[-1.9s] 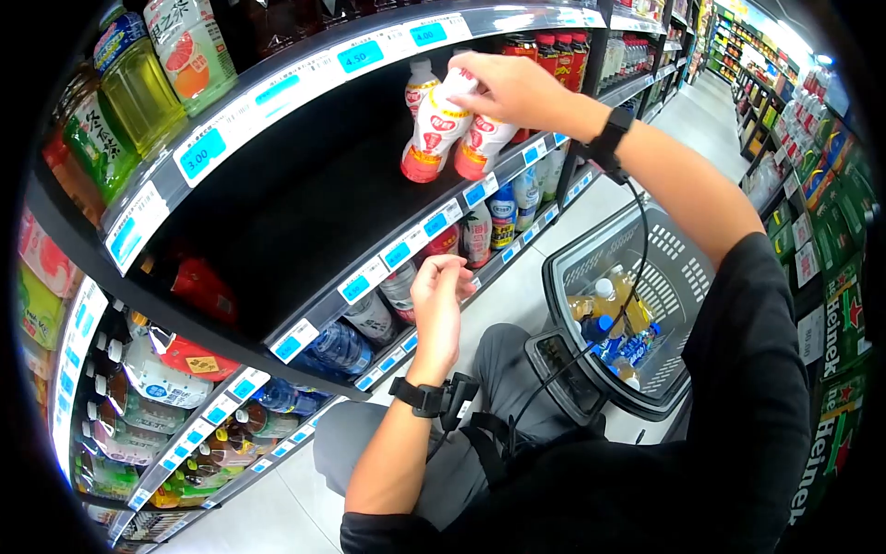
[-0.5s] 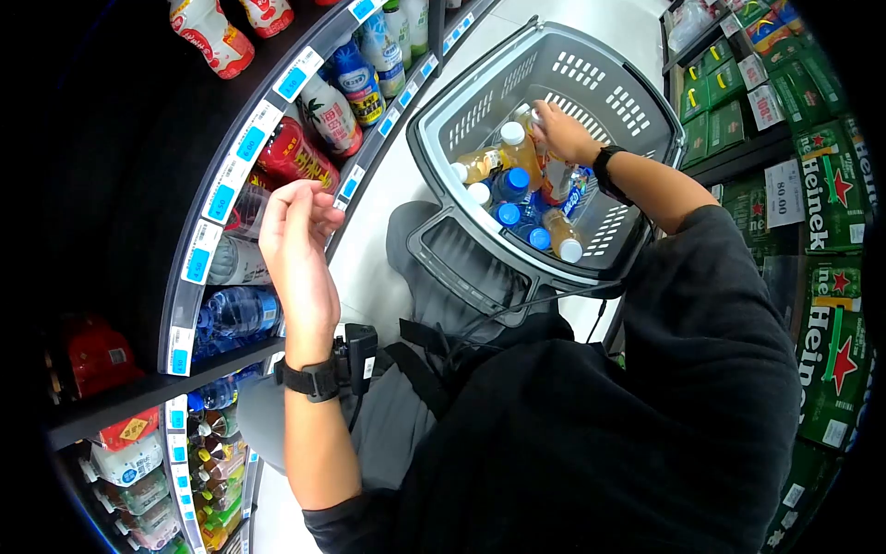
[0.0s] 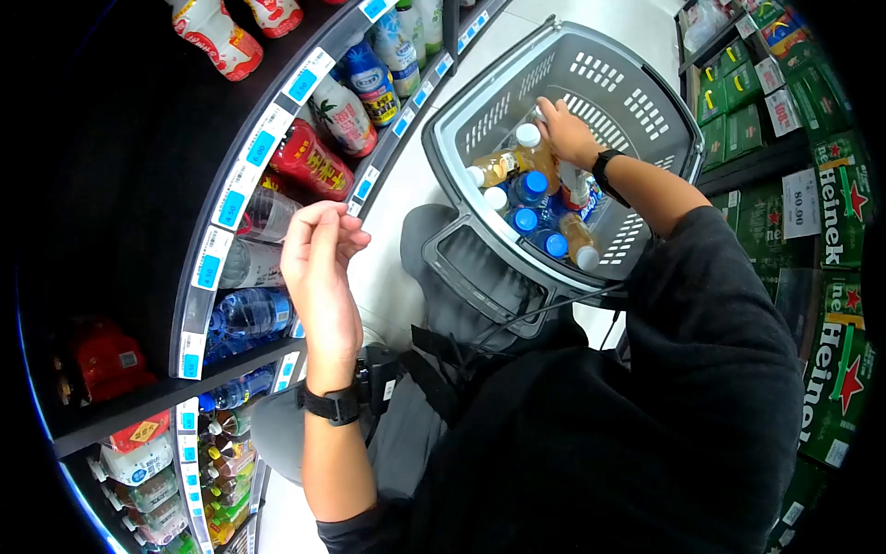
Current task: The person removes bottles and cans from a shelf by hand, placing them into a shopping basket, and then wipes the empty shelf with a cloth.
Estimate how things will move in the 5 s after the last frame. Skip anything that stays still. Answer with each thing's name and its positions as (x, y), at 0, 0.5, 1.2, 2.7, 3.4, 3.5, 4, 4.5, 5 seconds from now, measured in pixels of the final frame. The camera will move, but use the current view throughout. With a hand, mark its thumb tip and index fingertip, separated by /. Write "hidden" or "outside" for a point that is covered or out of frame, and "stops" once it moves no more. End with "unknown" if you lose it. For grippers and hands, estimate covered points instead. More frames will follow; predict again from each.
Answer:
pair of white and red drink bottles: (570, 173) (566, 155) (559, 148) stops
pair of white and red drink bottles: (245, 26) (245, 26) (266, 3) (589, 57) (596, 173) (587, 183) (573, 197) (582, 168) (582, 168)
gray shopping basket: (562, 166) (562, 166) (562, 166) (562, 166) (562, 166) (562, 166) (562, 166) (571, 167) (579, 125)
left hand: (325, 210)/(341, 203) (311, 212)/(330, 208) (255, 204)/(272, 197) (352, 150)/(368, 151) (355, 173)/(369, 173) (365, 173)/(379, 173) (410, 167)/(416, 166) (489, 195)/(496, 164) (525, 168)/(523, 147)
right hand: (539, 119)/(539, 100) (547, 116)/(533, 94) outside (577, 1)/outside (587, 133)/(596, 119) (578, 151)/(576, 134) (561, 201)/(561, 175) (575, 299)/(561, 242) (615, 248)/(593, 197)

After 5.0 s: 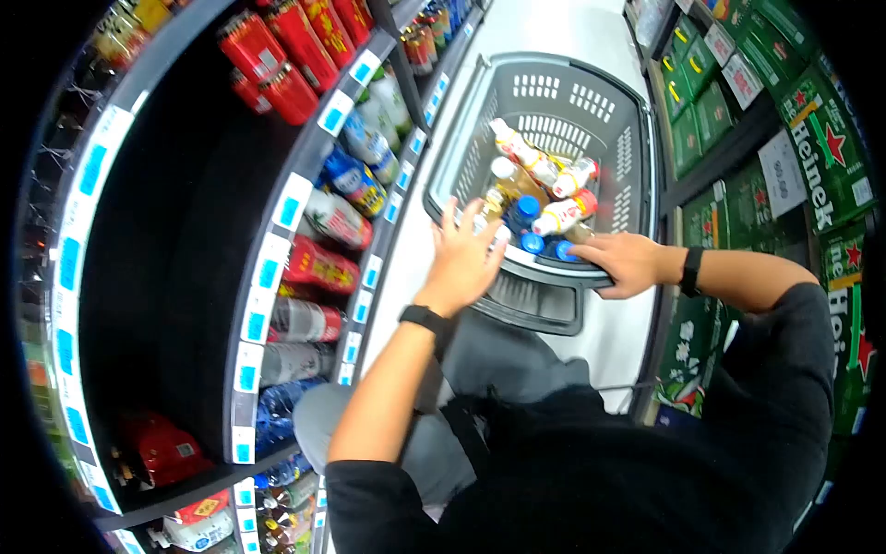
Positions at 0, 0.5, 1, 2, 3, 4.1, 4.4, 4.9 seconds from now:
gray shopping basket: (547, 177) (545, 139) (550, 123) (555, 105) (550, 127) (526, 131) (527, 127) (541, 128)
left hand: (503, 240)/(498, 219) (507, 177)/(501, 162) (519, 151)/(508, 137) (530, 127)/(518, 121) (515, 186)/(506, 159) (492, 207)/(508, 182) (475, 186)/(500, 165) (468, 182)/(477, 160)
right hand: (602, 289)/(572, 247) (601, 220)/(582, 186) (606, 190)/(587, 150) (614, 169)/(599, 124) (621, 220)/(601, 183) (629, 212)/(602, 178) (625, 209)/(599, 177) (598, 240)/(604, 215)

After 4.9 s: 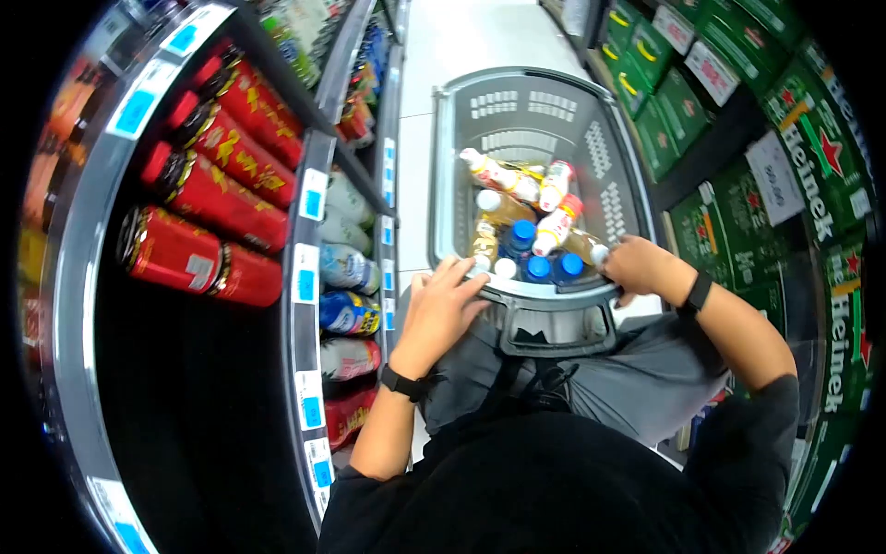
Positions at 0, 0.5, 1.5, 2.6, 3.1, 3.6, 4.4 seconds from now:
gray shopping basket: (536, 194) (543, 212) stops
red herbal tea can: (172, 251) (172, 251) (168, 245) (338, 272) (525, 257) (574, 211) (572, 289)
red herbal tea can: (249, 276) (249, 276) (255, 274) (424, 357) (500, 388) (468, 354) (465, 266)
left hand: (483, 304)/(485, 275) (460, 297)/(456, 272) (210, 223)/(171, 251) (338, 308)/(405, 292) (485, 279)/(556, 287) (457, 268)/(518, 272) (509, 258)/(455, 213)
right hand: (619, 306)/(618, 275) (637, 155)/(619, 107) (543, 223)/(535, 217) (514, 252)/(509, 243) (539, 221)/(518, 194) (559, 214)/(573, 149) (575, 291)/(565, 259)

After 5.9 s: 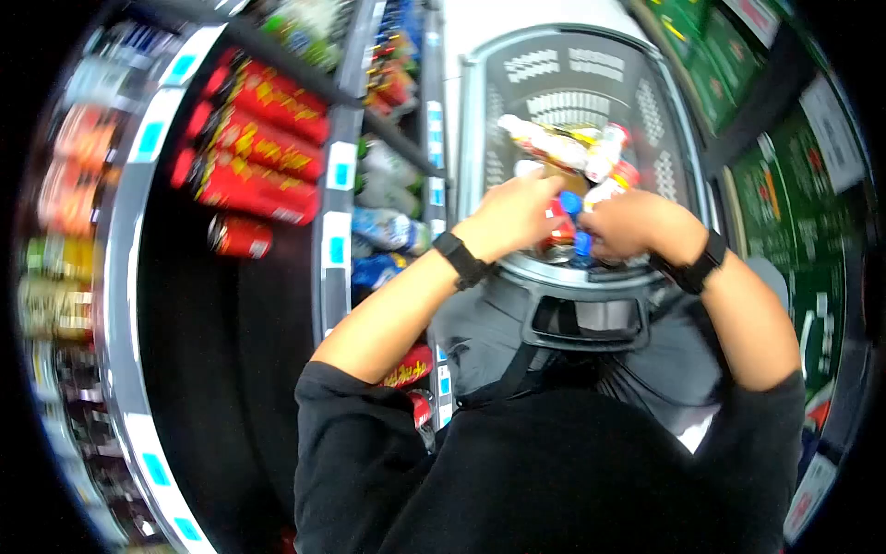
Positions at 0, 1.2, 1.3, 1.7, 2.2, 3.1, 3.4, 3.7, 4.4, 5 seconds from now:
red herbal tea can: (241, 237) (244, 264) (241, 272) (459, 236) (524, 227) (533, 235) stops
red herbal tea bottle: (249, 187) (249, 187) (249, 187) (249, 187) (249, 187) (249, 187) (247, 187) (237, 214) (566, 166) (579, 212)
left hand: (560, 215)/(557, 189) (245, 255)/(209, 237) (248, 267)/(206, 254) (472, 256)/(429, 199) (527, 239)/(526, 197) (279, 162)/(240, 183) (252, 160)/(218, 167) (262, 177)/(209, 204) (495, 178)/(483, 129) (270, 121)/(236, 129)
right hand: (596, 248)/(601, 233) (575, 252)/(583, 231) (573, 243)/(579, 223) (600, 207)/(598, 184) (622, 230)/(621, 206) (612, 241)/(611, 221) (609, 243)/(607, 224) (608, 246)/(600, 221) (540, 177)/(542, 134) (594, 229)/(584, 201)

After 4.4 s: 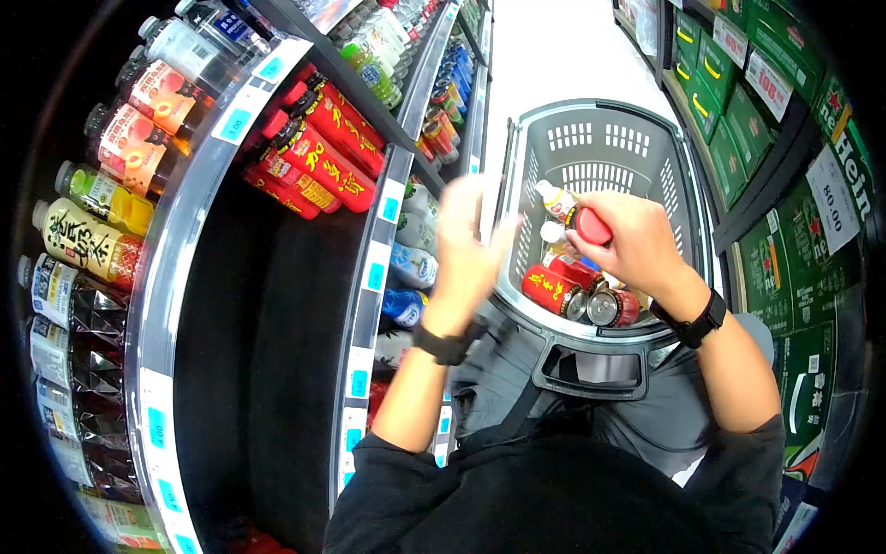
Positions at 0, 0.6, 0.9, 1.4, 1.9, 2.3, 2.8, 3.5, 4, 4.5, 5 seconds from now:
red herbal tea bottle: (592, 229) (597, 272) (616, 251) (622, 265) (630, 281) hidden hidden hidden hidden hidden hidden
red herbal tea bottle: (323, 163) (317, 157) (344, 160) (581, 221) (601, 237) (595, 240) (601, 232) (602, 222) (602, 213) stops
red herbal tea bottle: (336, 132) (336, 132) (336, 132) (336, 132) (336, 132) (334, 130) (341, 110) (576, 227) (572, 249) (576, 247) (579, 247)
left hand: (533, 232)/(530, 190) (338, 142)/(304, 140) (374, 153)/(329, 155) (564, 228)/(567, 183) (322, 154)/(304, 150) (337, 116)/(301, 117) (372, 114)/(330, 105) (555, 228)/(571, 192) (306, 146)/(283, 156) (251, 162)/(248, 160) (273, 175)/(260, 164)
right hand: (571, 235)/(577, 200) (609, 287)/(603, 263) (623, 280)/(621, 264) (586, 231)/(593, 191) (609, 247)/(600, 227) (610, 289)/(609, 263) (611, 272)/(619, 249) (579, 236)/(587, 208) (594, 283)/(603, 263) (598, 291)/(611, 274) (608, 296)/(618, 278)

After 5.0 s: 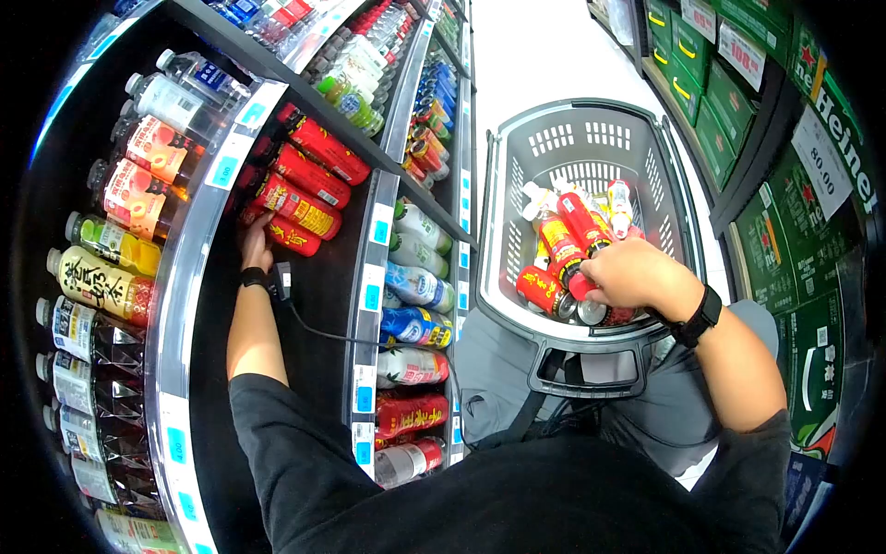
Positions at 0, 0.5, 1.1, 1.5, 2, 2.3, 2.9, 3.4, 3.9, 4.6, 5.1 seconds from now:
red herbal tea bottle: (284, 231) (287, 266) (415, 232) (555, 253) (571, 227) (567, 227) (571, 213) stops
red herbal tea bottle: (295, 204) (295, 204) (295, 204) (295, 204) (295, 204) (299, 208) (303, 195) (505, 202) (553, 231) (533, 266) (543, 264)
left hand: (271, 210)/(258, 200) (271, 229)/(275, 236) (408, 199)/(405, 191) (550, 264)/(553, 205) (340, 168)/(304, 159) (287, 181)/(266, 187) (317, 183)/(279, 177) (497, 225)/(490, 162) (525, 228)/(546, 187) (295, 174)/(288, 180) (312, 152)/(300, 153)
right hand: (595, 297)/(604, 277) (581, 287)/(589, 268) (553, 248)/(561, 220) (551, 275)/(545, 217) (567, 231)/(562, 205) (577, 248)/(565, 226) (598, 268)/(587, 244) (541, 252)/(536, 174) (559, 250)/(538, 214) (555, 320)/(544, 303) (560, 317)/(550, 289)

